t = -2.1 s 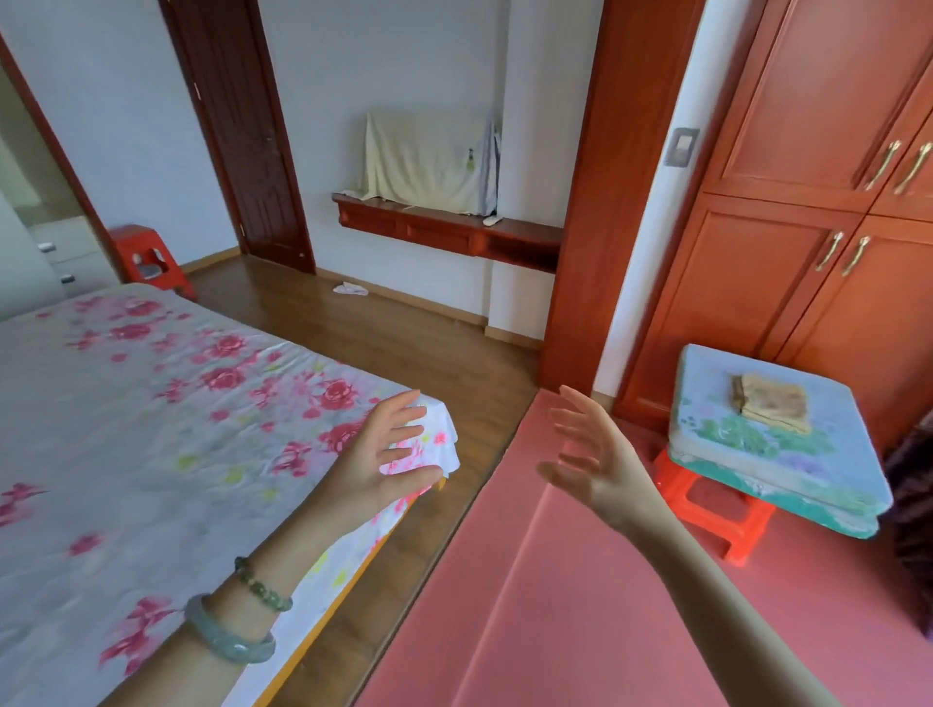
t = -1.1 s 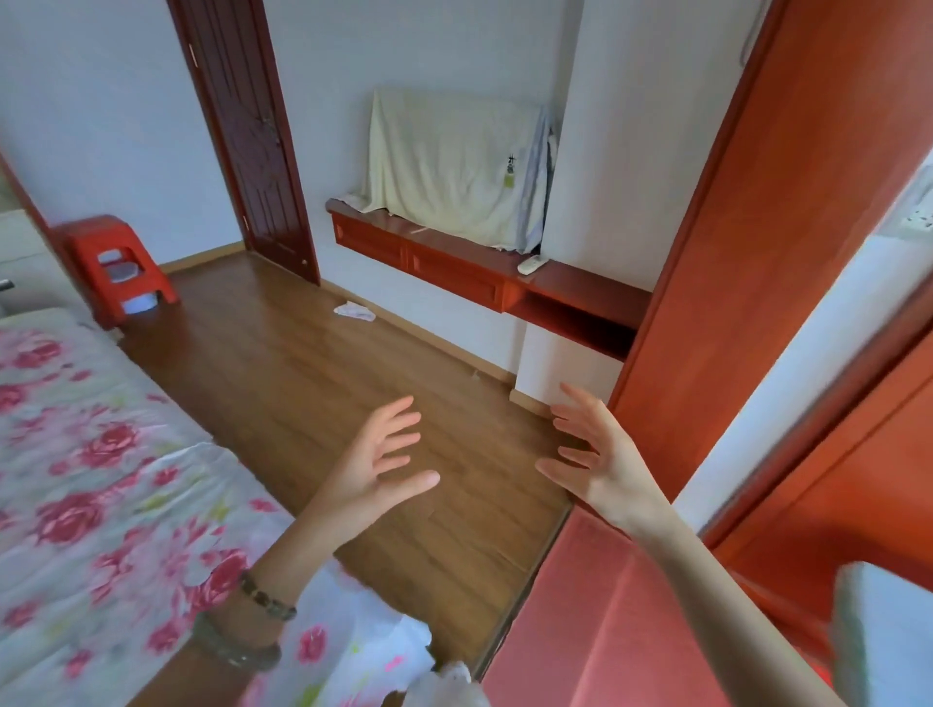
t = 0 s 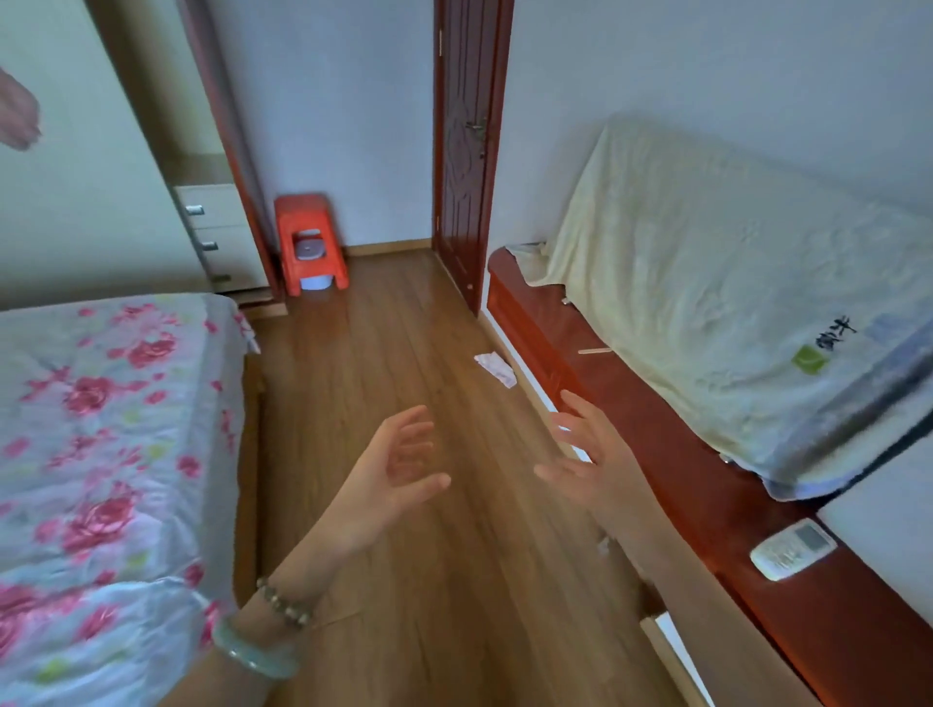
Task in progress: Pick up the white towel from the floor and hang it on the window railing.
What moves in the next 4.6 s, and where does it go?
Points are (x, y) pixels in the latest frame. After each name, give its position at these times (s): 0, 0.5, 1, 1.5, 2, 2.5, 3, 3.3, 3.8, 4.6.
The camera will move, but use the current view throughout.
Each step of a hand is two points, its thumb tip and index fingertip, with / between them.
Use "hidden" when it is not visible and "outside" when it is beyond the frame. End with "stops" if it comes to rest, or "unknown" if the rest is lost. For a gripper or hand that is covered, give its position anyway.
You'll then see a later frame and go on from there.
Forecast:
white and pink striped towel: (496, 369) (496, 369) (496, 369) (496, 369) (496, 369) (496, 369) (496, 369) (496, 369) (500, 366) (474, 275)
left hand: (449, 482)/(428, 410) (405, 283)/(393, 251) (389, 232)/(383, 209) (405, 198)/(402, 185) (420, 187)/(427, 179) (454, 209)/(463, 207) (464, 287)/(469, 289) (466, 331)/(468, 332) (480, 359)/(479, 359) (462, 267)/(462, 268)
right hand: (532, 470)/(554, 394) (452, 294)/(468, 270) (424, 234)/(434, 210) (430, 194)/(443, 181) (443, 192)/(460, 186) (472, 218)/(489, 217) (483, 289)/(496, 290) (481, 333)/(490, 339) (490, 366)/(495, 367) (487, 282)/(488, 279)

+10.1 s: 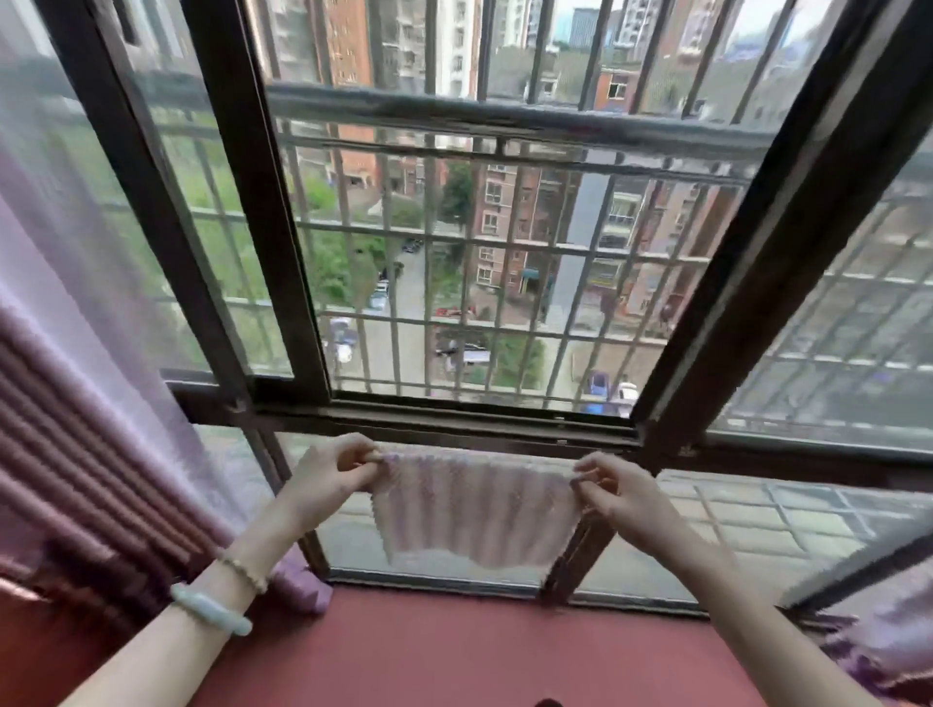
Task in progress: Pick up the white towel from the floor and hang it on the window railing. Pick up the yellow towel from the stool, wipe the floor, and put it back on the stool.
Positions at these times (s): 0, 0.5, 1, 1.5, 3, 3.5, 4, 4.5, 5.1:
white and pink striped towel: (475, 509) (462, 407) (470, 412) (474, 423) hidden hidden hidden hidden hidden
left hand: (375, 470)/(384, 464) (403, 388)/(402, 388) (421, 375)/(420, 367) (462, 430)/(461, 409) outside outside outside outside unknown
right hand: (577, 487)/(573, 484) (529, 386)/(524, 382) (525, 373)/(520, 376) (491, 431)/(482, 412) outside outside outside outside unknown

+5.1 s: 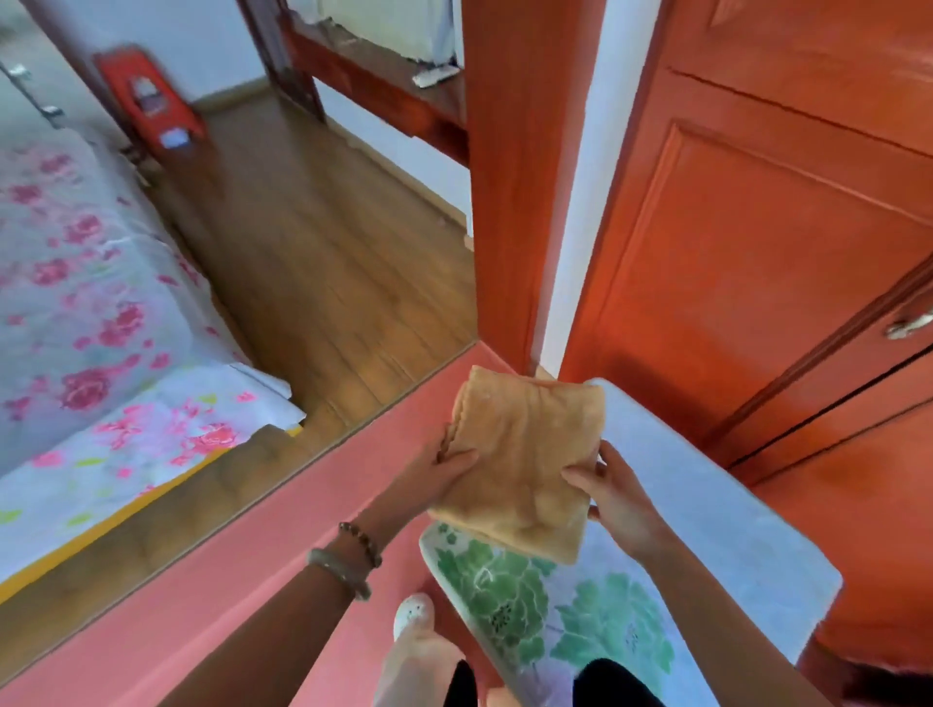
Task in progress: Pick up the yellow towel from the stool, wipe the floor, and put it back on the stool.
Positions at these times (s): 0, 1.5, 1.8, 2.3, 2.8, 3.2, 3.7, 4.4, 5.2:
yellow towel: (520, 462) (263, 238) (287, 208) (301, 180) (300, 155) (294, 148) (326, 228) (347, 306) (329, 307)
left hand: (484, 453)/(474, 430) (235, 236)/(231, 235) (266, 210)/(260, 212) (285, 183)/(278, 185) (297, 160)/(289, 158) (306, 153)/(295, 156) (323, 225)/(319, 223) (341, 325)/(323, 310) (320, 299)/(303, 301)
right hand: (560, 471)/(564, 446) (288, 231)/(294, 216) (314, 202)/(307, 184) (324, 172)/(318, 163) (311, 144)/(306, 142) (285, 135)/(296, 153) (330, 234)/(329, 228) (345, 310)/(338, 299) (321, 306)/(328, 298)

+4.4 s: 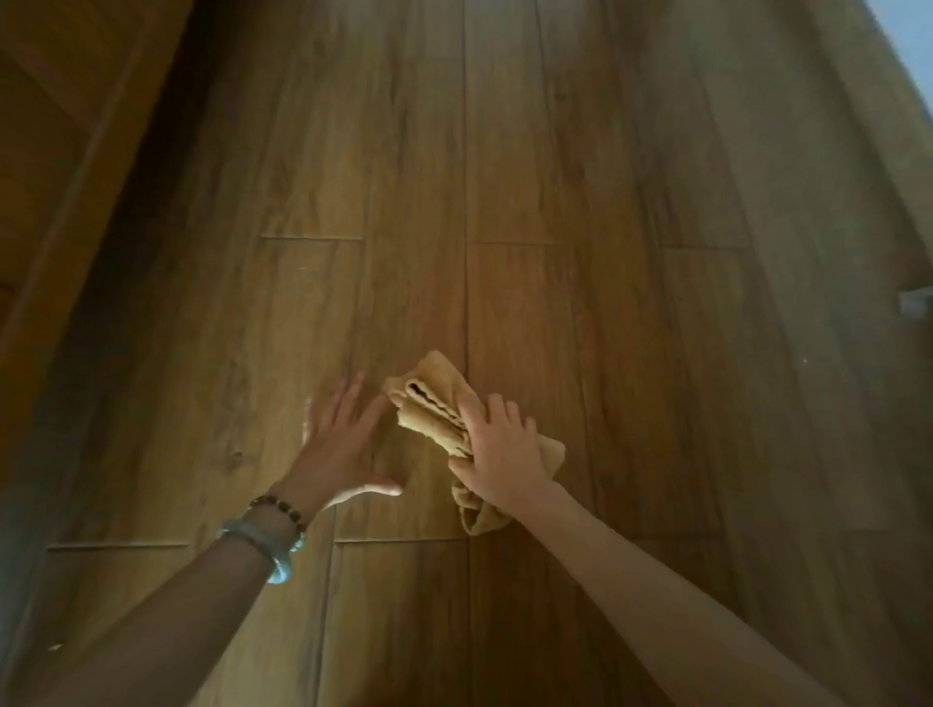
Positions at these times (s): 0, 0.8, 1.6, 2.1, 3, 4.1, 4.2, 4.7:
yellow towel: (466, 437) (407, 411) (387, 378) (386, 378) (416, 377) (559, 432) (586, 452) (605, 415)
left hand: (406, 484)/(390, 381) (381, 392)/(335, 332) (387, 396)/(365, 339) (381, 395)/(386, 397) (274, 438)/(296, 418) (541, 450)/(547, 393) (565, 465)/(570, 414) (590, 423)/(591, 368)
right hand: (451, 448)/(459, 387) (376, 402)/(432, 353) (401, 387)/(403, 337) (411, 445)/(451, 379) (495, 440)/(462, 416) (588, 451)/(588, 402) (613, 471)/(615, 421) (629, 432)/(632, 386)

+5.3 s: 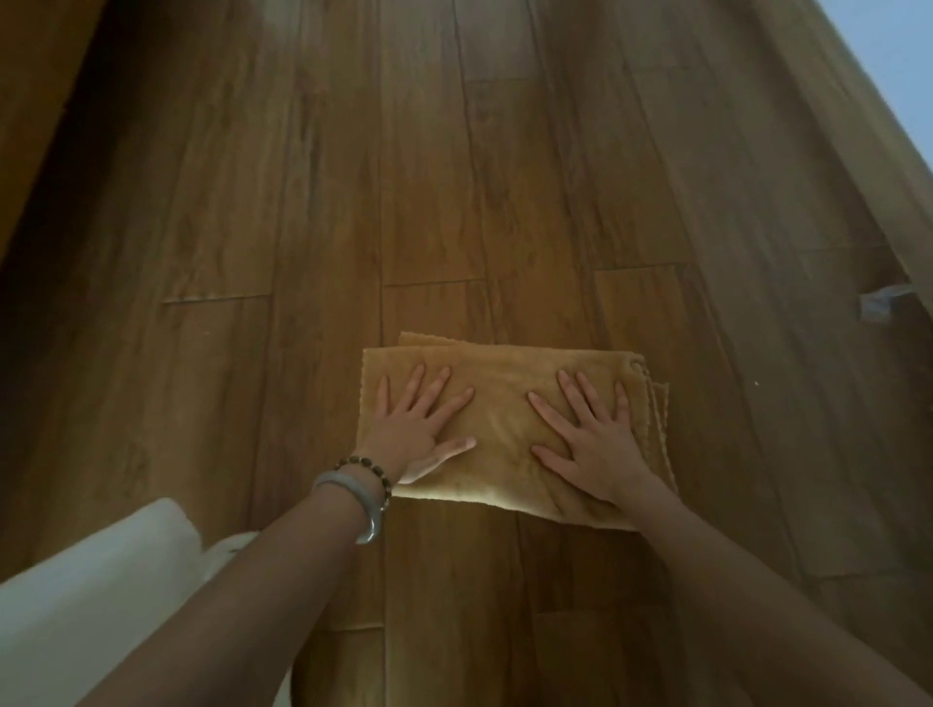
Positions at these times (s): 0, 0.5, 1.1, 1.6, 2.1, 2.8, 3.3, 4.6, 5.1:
yellow towel: (510, 431) (430, 298) (356, 295) (362, 281) (374, 229) (507, 174) (512, 146) (341, 58) (402, 56)
left hand: (474, 438)/(472, 383) (398, 309)/(392, 265) (321, 308)/(319, 267) (328, 286)/(330, 245) (346, 234)/(350, 203) (487, 188)/(480, 167) (495, 159)/(477, 131) (318, 54)/(325, 41) (382, 58)/(384, 42)
right hand: (534, 443)/(534, 390) (456, 306)/(451, 266) (381, 298)/(376, 259) (382, 290)/(384, 254) (388, 229)/(403, 201) (532, 171)/(527, 139) (531, 141)/(515, 117) (356, 67)/(357, 39) (417, 53)/(422, 33)

